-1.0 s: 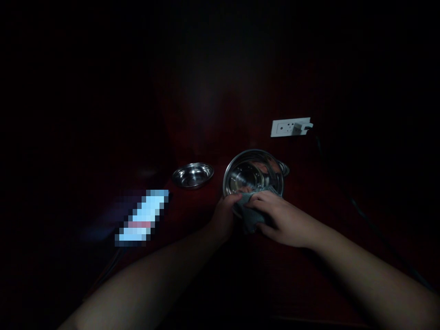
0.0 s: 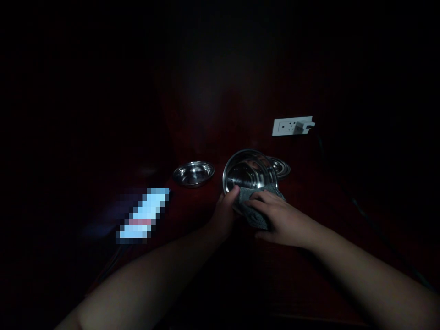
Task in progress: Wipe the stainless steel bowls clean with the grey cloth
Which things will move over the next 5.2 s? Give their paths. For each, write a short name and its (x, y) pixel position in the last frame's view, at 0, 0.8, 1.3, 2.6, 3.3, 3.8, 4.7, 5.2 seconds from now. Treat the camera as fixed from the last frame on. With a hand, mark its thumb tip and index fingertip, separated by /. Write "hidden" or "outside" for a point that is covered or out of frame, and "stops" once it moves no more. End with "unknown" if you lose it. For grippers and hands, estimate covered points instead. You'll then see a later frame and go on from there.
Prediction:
stainless steel bowl: (250, 182) (250, 181) (251, 181) (262, 190) (253, 184) (256, 188) (265, 193) (252, 181)
grey cloth: (256, 205) (256, 204) (255, 203) (255, 189) (256, 203) (262, 187) (255, 193) (256, 196)
left hand: (237, 186)/(246, 186) (241, 188)/(246, 187) (245, 192)/(245, 186) (253, 203)/(251, 184) (244, 194)/(244, 183) (247, 197)/(248, 187) (249, 197)/(253, 186) (241, 191)/(240, 180)
right hand: (258, 233)/(245, 204) (267, 220)/(241, 205) (268, 218)/(243, 201) (265, 208)/(247, 192) (261, 215)/(259, 219) (263, 201)/(253, 188) (261, 211)/(245, 195) (261, 210)/(247, 197)

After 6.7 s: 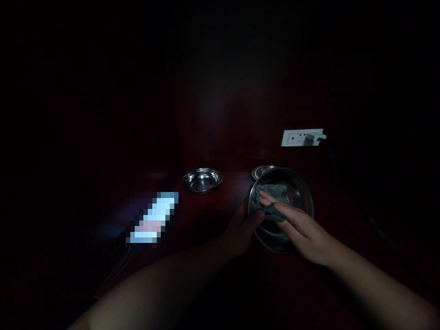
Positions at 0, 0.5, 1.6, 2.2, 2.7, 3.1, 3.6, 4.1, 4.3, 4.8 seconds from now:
stainless steel bowl: (280, 208) (269, 198) (284, 210) (268, 199) (267, 202) (281, 212) (277, 210) (272, 204) (268, 200) (266, 199)
grey cloth: (269, 200) (264, 217) (273, 196) (265, 217) (273, 201) (273, 195) (264, 214) (264, 219) (264, 220) (267, 204)
left hand: (263, 212)/(266, 194) (251, 203)/(256, 197) (265, 209)/(266, 189) (252, 200)/(254, 192) (254, 200)/(254, 189) (260, 206)/(264, 193) (255, 202)/(266, 199) (250, 201)/(257, 198) (251, 200)/(255, 195) (251, 199)/(253, 190)
right hand: (274, 221)/(259, 200) (272, 227)/(259, 229) (280, 213)/(267, 189) (272, 224)/(269, 234) (273, 212)/(266, 198) (280, 209)/(269, 184) (273, 231)/(255, 221) (271, 228)/(274, 237) (270, 228)/(270, 234) (271, 216)/(271, 218)

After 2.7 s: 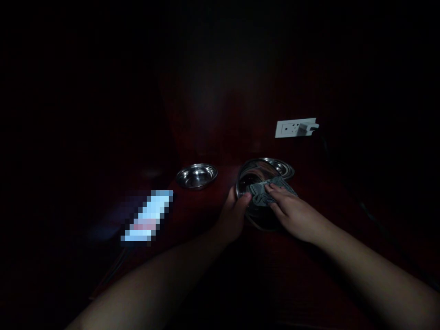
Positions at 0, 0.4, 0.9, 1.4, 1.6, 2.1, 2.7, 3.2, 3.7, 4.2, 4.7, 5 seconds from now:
stainless steel bowl: (262, 193) (275, 203) (272, 200) (266, 195) (263, 191) (261, 190) (265, 198) (257, 183) stops
grey cloth: (268, 192) (267, 186) (259, 205) (259, 211) (259, 212) (261, 196) (261, 191) (262, 201) stops
left hand: (249, 192)/(249, 182) (255, 198)/(258, 184) (250, 194)/(260, 190) (245, 193)/(252, 190) (245, 192)/(249, 188) (246, 191)/(248, 183) (251, 197)/(249, 183) (247, 194)/(242, 179) (245, 194)/(241, 181) stops
right hand: (268, 203)/(261, 190) (274, 200)/(263, 175) (268, 221)/(250, 213) (266, 218)/(269, 227) (265, 218)/(266, 224) (266, 207)/(266, 209) (267, 208)/(263, 207) (262, 213)/(254, 210) (263, 223)/(254, 211) (269, 216)/(252, 209) (264, 222)/(252, 213) (268, 216)/(255, 213)

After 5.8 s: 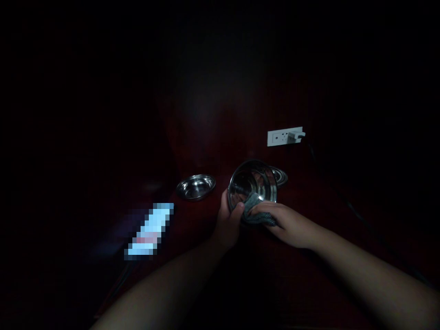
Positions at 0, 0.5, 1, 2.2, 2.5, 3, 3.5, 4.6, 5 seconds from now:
stainless steel bowl: (252, 192) (253, 192) (254, 193) (255, 195) (258, 199) (259, 200) (255, 197) (255, 195) (253, 191)
grey cloth: (256, 211) (258, 208) (257, 210) (256, 211) (256, 201) (253, 204) (255, 214) (260, 198) (258, 202)
right hand: (264, 223)/(252, 220) (267, 221)/(253, 217) (266, 223)/(252, 218) (266, 226)/(251, 218) (268, 216)/(251, 202) (269, 220)/(246, 206) (266, 222)/(251, 219) (270, 213)/(254, 200) (272, 220)/(251, 207)

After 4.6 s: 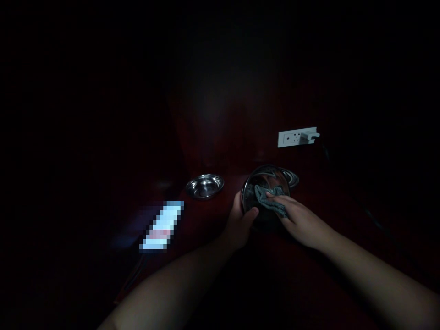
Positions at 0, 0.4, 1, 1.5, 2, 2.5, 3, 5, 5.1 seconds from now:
stainless steel bowl: (265, 197) (263, 193) (264, 192) (264, 193) (263, 193) (251, 187) (267, 197) (263, 198) (262, 200)
grey cloth: (269, 200) (267, 204) (268, 202) (268, 203) (266, 206) (293, 193) (304, 196) (302, 207) (301, 208)
left hand: (258, 207)/(252, 190) (257, 206)/(251, 191) (258, 208)/(254, 191) (257, 207)/(253, 192) (256, 205)/(252, 191) (250, 208)/(239, 180) (250, 212)/(255, 187) (230, 191)/(239, 192) (230, 191)/(237, 192)
right hand: (279, 216)/(263, 202) (282, 223)/(260, 209) (280, 217)/(263, 205) (281, 220)/(262, 206) (283, 219)/(263, 211) (301, 183)/(300, 183) (313, 171)/(293, 177) (295, 183)/(283, 189) (294, 182)/(284, 189)

